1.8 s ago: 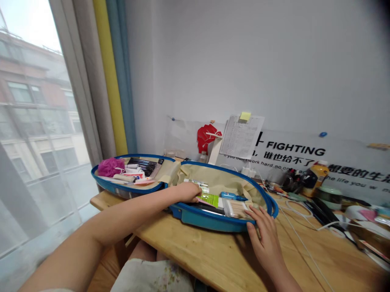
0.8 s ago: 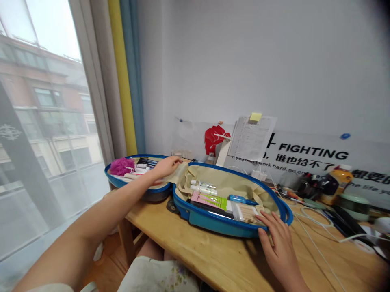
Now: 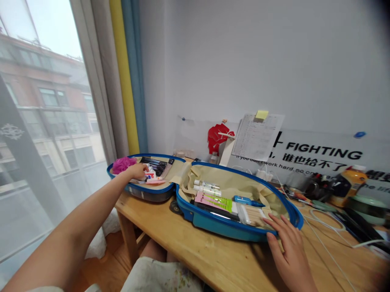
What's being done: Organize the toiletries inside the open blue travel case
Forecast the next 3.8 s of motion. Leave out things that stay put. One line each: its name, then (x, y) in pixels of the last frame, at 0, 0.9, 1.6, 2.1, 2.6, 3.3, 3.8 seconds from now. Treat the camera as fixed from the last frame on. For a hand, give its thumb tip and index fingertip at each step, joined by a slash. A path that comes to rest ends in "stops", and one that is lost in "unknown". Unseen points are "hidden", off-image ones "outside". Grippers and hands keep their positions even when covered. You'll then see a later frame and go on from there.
small white and orange tube: hidden (158, 178) (179, 164) (209, 174) (208, 179) stops
left hand: (142, 175)/(147, 171) (156, 182)/(158, 179) (179, 168)/(179, 162) (202, 177)/(208, 172) (202, 179)/(207, 176) (146, 168)/(150, 166) (133, 180)/(138, 177)

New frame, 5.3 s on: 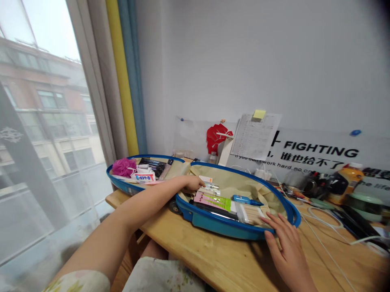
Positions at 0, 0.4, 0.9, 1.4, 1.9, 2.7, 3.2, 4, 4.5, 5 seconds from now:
red, white and blue toothpaste tube: (143, 178) (143, 178) (143, 178) (146, 174) (196, 156) (247, 194) (241, 193) stops
small white tube: hidden hidden hidden hidden hidden hidden hidden (146, 178) (162, 157) (209, 183)
left hand: (198, 188)/(205, 187) (169, 159)/(174, 159) (140, 178)/(144, 174) (139, 176)/(143, 174) (188, 158)/(190, 155) (237, 193)/(238, 190) (191, 159)/(194, 158) (141, 179)/(146, 175) (159, 159)/(161, 157) (205, 183)/(207, 180)

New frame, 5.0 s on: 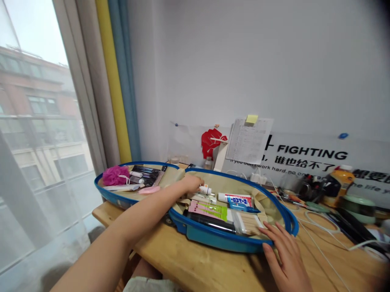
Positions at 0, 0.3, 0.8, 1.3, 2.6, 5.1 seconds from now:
small white and silver tube: (136, 179) (136, 179) (136, 179) (136, 179) (191, 170) (199, 191)
left hand: (199, 190)/(202, 187) (197, 192)/(201, 190) (199, 188)/(201, 189) (169, 165)/(172, 164) (189, 172)/(191, 167) (141, 170)/(144, 169)

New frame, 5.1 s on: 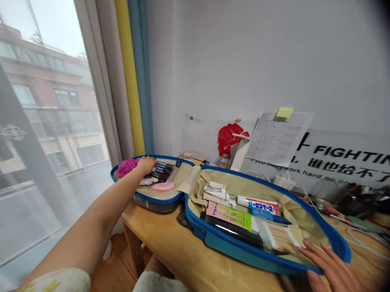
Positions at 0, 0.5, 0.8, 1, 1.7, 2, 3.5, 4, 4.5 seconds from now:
small white capped tube: hidden (161, 161) (213, 170) (220, 181) (219, 188) stops
round pink puff in clear wrapper: (163, 186) (163, 186) (163, 186) (163, 186) (163, 186) (163, 186) (222, 201) (230, 216) (226, 216)
left hand: (154, 165)/(157, 163) (160, 163)/(160, 160) (209, 172)/(211, 167) (217, 182)/(219, 178) (215, 182)/(218, 184) (212, 171)/(215, 170) (207, 201)/(220, 192) (233, 227)/(231, 222) unknown

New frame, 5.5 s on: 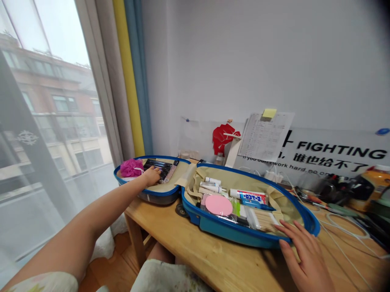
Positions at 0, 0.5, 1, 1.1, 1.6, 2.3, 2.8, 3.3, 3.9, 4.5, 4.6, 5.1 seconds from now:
small thin metal grooming tool: hidden hidden hidden hidden (170, 183) (237, 181) hidden hidden hidden (235, 198) (235, 198) hidden
left hand: (157, 183)/(157, 181) (159, 184)/(159, 183) (163, 184)/(163, 184) (165, 185)/(164, 185) (175, 182)/(168, 186) (239, 180)/(239, 178) (242, 199)/(244, 197) (239, 202)/(243, 204) (241, 183)/(237, 187) (240, 189)/(241, 190) (241, 192)/(242, 191) (238, 203)/(239, 201)

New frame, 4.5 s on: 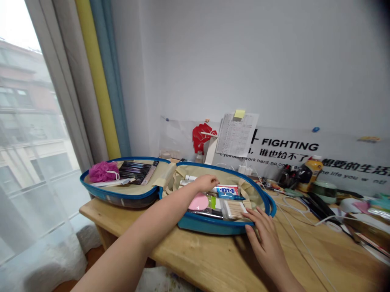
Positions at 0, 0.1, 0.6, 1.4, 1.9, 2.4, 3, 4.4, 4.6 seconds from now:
magenta mesh bath pouf: (104, 172) (104, 172) (104, 172) (104, 172) (104, 172) (104, 172) (104, 172) (142, 146) (193, 155)
left hand: (217, 183)/(217, 184) (217, 186)/(218, 185) (215, 196)/(216, 195) (213, 183)/(212, 181) (209, 189)/(215, 186) (209, 195)/(215, 194) (213, 181)/(216, 179) (136, 147)/(136, 148) (184, 154)/(185, 155)

